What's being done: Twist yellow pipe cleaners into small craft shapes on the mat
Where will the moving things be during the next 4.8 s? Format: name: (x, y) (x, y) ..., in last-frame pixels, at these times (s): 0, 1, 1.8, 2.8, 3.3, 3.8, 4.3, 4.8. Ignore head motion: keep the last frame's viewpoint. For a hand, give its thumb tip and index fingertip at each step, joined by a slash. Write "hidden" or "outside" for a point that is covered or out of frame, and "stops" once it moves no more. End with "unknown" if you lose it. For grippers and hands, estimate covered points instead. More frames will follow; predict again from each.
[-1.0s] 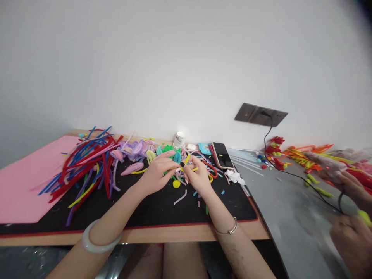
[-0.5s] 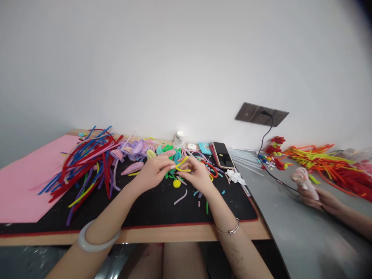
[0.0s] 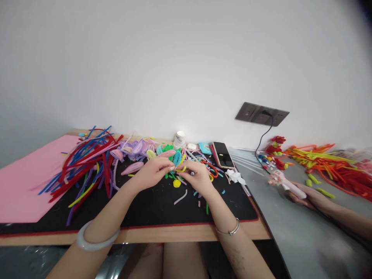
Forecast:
left hand: (173, 167)/(173, 174) (178, 172)/(175, 179) (177, 174)/(174, 181) (178, 173)/(177, 179) (179, 171)/(178, 176) (174, 166)/(175, 171) (176, 170)/(173, 178) (177, 173)/(171, 180)
right hand: (178, 173)/(177, 172) (183, 168)/(187, 173) (179, 179)/(179, 173) (184, 171)/(184, 174) (182, 168)/(186, 172) (180, 171)/(180, 176) (180, 174)/(179, 171) (181, 172)/(182, 177)

